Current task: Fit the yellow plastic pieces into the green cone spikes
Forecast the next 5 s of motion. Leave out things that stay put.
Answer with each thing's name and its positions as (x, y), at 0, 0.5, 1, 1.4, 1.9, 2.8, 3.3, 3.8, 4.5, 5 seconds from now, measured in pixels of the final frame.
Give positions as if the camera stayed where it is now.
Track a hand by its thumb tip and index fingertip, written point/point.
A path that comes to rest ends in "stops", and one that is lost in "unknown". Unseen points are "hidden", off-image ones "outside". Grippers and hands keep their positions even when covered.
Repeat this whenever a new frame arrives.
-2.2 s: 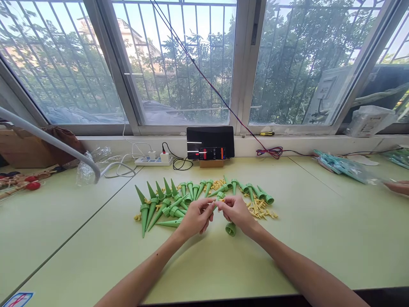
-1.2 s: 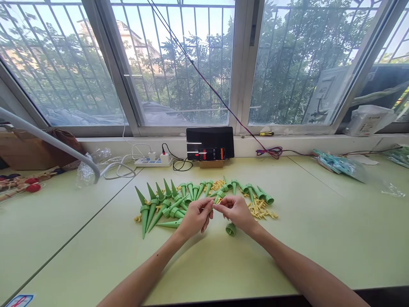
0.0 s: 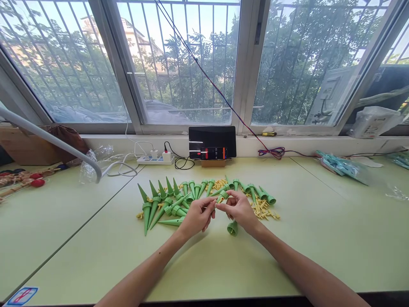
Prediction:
green cone spike: (220, 198) (220, 198) (220, 198) (220, 198) (217, 197) (213, 208) (214, 213) (213, 215) (212, 209) (211, 205)
left hand: (218, 202)/(221, 209) (218, 203)/(223, 203) (218, 204)/(223, 203) (216, 201)/(217, 210) (215, 203)/(217, 195) (214, 214)/(216, 217) (214, 205)/(218, 206) (213, 204)/(218, 204) (217, 208)/(221, 212) (217, 211)/(221, 214)
right hand: (216, 204)/(223, 197) (217, 205)/(225, 200) (217, 206)/(224, 201) (215, 207)/(223, 200) (220, 200)/(222, 193) (223, 201)/(221, 201) (223, 202)/(221, 204) (220, 209)/(219, 206) (226, 186)/(224, 183) (219, 185)/(218, 189)

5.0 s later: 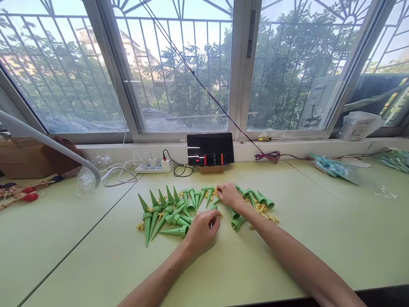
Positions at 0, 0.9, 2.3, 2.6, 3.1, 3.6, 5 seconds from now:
green cone spike: (213, 211) (216, 222) (216, 222) (216, 222) (216, 222) (216, 222) (215, 219)
small yellow plastic piece: (217, 190) (226, 192) (220, 202) (220, 201) (223, 200) stops
left hand: (219, 218)/(223, 220) (214, 197)/(216, 197) (218, 203)/(217, 211) (218, 203)/(218, 212) (222, 205)/(223, 207) (220, 205)/(223, 207) (219, 210)/(217, 206)
right hand: (219, 190)/(218, 194) (229, 195)/(227, 199) (220, 205)/(221, 204) (221, 203)/(223, 202) (226, 198)/(224, 205) (226, 199)/(225, 206) (226, 198)/(225, 202)

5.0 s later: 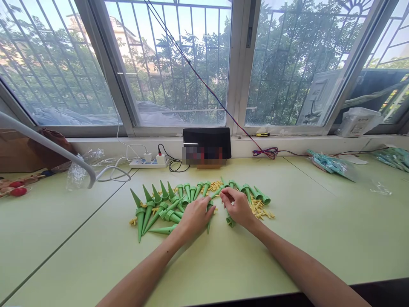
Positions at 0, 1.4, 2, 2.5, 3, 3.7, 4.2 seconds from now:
green cone spike: (210, 215) (209, 206) (209, 206) (209, 206) (210, 200) stops
left hand: (214, 206)/(212, 202) (209, 196)/(210, 193) (210, 196)/(210, 193) (210, 196)/(211, 192) (214, 201)/(212, 191) stops

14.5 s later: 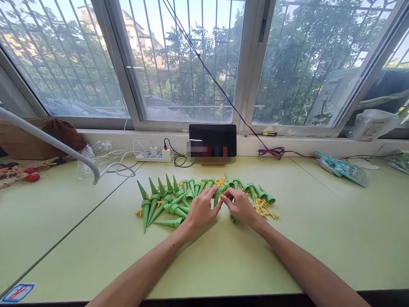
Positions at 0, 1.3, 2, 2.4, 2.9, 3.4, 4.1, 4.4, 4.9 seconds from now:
green cone spike: (217, 197) (217, 198) (215, 197) (216, 197) (216, 197) (216, 196) (221, 194) (221, 196) (208, 193)
left hand: (221, 200)/(220, 189) (221, 200)/(220, 190) (220, 199)/(219, 188) (220, 199)/(219, 189) (220, 200)/(220, 189) (219, 199)/(220, 188) (222, 202)/(224, 190) (221, 198)/(223, 195) (211, 195)/(210, 194)
right hand: (222, 196)/(224, 202) (223, 195)/(227, 204) (223, 197)/(224, 201) (224, 197)/(226, 203) (224, 196)/(226, 204) (221, 197)/(222, 198) (229, 188)/(229, 196) (227, 190)/(227, 196) (223, 191)/(230, 201)

